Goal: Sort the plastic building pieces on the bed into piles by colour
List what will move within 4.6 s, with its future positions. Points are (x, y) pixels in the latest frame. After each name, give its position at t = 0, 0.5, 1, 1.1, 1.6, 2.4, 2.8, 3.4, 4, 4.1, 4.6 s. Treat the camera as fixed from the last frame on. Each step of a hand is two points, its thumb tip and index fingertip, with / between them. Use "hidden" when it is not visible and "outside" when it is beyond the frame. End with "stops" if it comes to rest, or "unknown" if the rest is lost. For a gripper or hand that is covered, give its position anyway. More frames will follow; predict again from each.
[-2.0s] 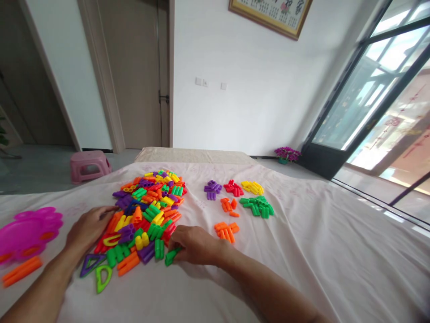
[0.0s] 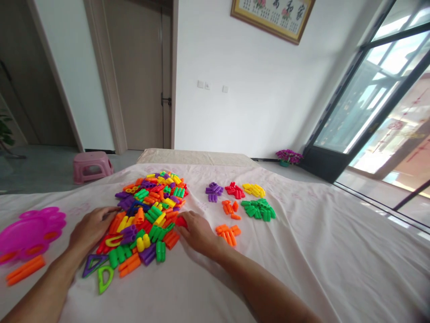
red plastic tube piece: (181, 221) (233, 181) hidden hidden hidden hidden hidden hidden hidden hidden hidden
orange plastic tube piece: (171, 215) (171, 215) (171, 215) (171, 215) (172, 215) (226, 198) (223, 211) (221, 211) (221, 211) (221, 211) hidden
orange plastic tube piece: hidden (177, 220) (177, 220) (177, 220) (177, 220) (177, 220) (177, 220) (179, 221) (213, 201) (221, 199) (220, 205)
right hand: (180, 226)/(179, 223) (234, 182)/(234, 179) (239, 184)/(237, 184) (232, 183)/(230, 181) (177, 217)/(174, 213) (228, 197)/(224, 198) (225, 205)/(222, 206) (183, 226)/(177, 217) (211, 204)/(210, 201) (221, 200)/(221, 200) (220, 203)/(220, 203)

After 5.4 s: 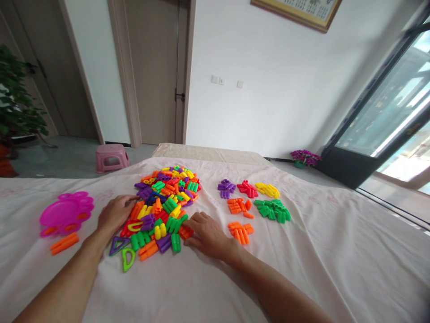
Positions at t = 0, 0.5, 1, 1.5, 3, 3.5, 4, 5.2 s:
orange triple-tube piece: (185, 232) (205, 206) (235, 205) hidden hidden hidden hidden hidden
green plastic tube piece: (173, 225) (173, 225) (173, 225) (173, 225) (261, 188) (278, 204) hidden hidden
green double-tube piece: (183, 219) (183, 219) (183, 219) (183, 219) (183, 219) (183, 219) (183, 219) (258, 184)
right hand: (181, 244)/(183, 230) (209, 203)/(204, 205) (250, 207)/(242, 206) (236, 204)/(227, 203) (266, 192)/(263, 189) (285, 208)/(276, 201) (267, 200)/(258, 196) (257, 188)/(256, 185)

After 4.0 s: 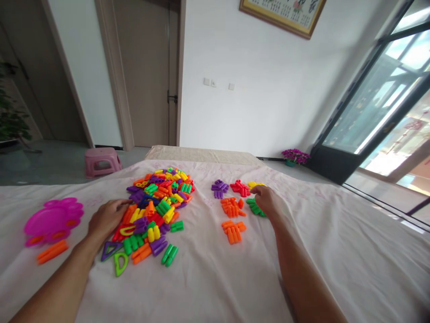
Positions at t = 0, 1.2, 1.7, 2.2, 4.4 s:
green double-tube piece: (177, 227) (249, 183) (275, 201) hidden hidden
right hand: (258, 198)/(249, 195) (248, 186)/(247, 184) (278, 204)/(277, 199) (261, 193)/(257, 189) (200, 214)/(190, 204)

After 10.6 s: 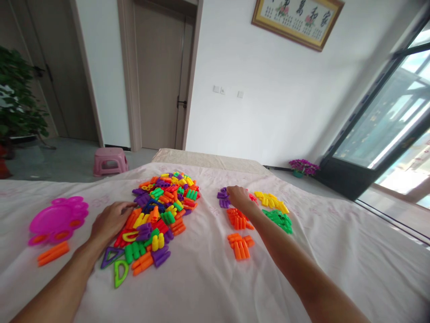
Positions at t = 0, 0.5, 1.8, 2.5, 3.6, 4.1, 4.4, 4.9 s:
green triple-tube piece: (191, 195) (191, 195) (279, 222) hidden hidden hidden hidden hidden
purple plastic tube piece: (161, 257) (161, 257) (161, 257) (161, 254) (171, 237) (219, 187) (218, 192) (218, 192)
right hand: (233, 194)/(229, 195) (198, 198)/(194, 191) (279, 227)/(275, 223) (165, 259)/(164, 247) (172, 243)/(171, 234) (219, 185)/(221, 188) (220, 187)/(223, 188) (192, 211)/(186, 207)

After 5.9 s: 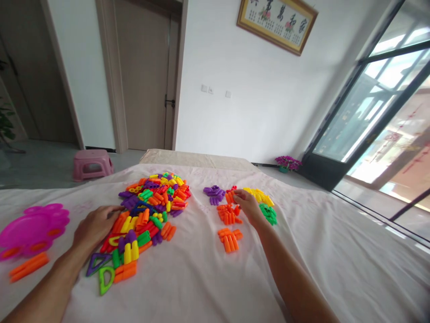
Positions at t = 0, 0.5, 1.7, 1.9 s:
orange plastic tube piece: (230, 197) (231, 208) hidden hidden
right hand: (233, 197)/(230, 196) (237, 209)/(233, 204) (175, 235)/(172, 222) (165, 241)/(164, 226)

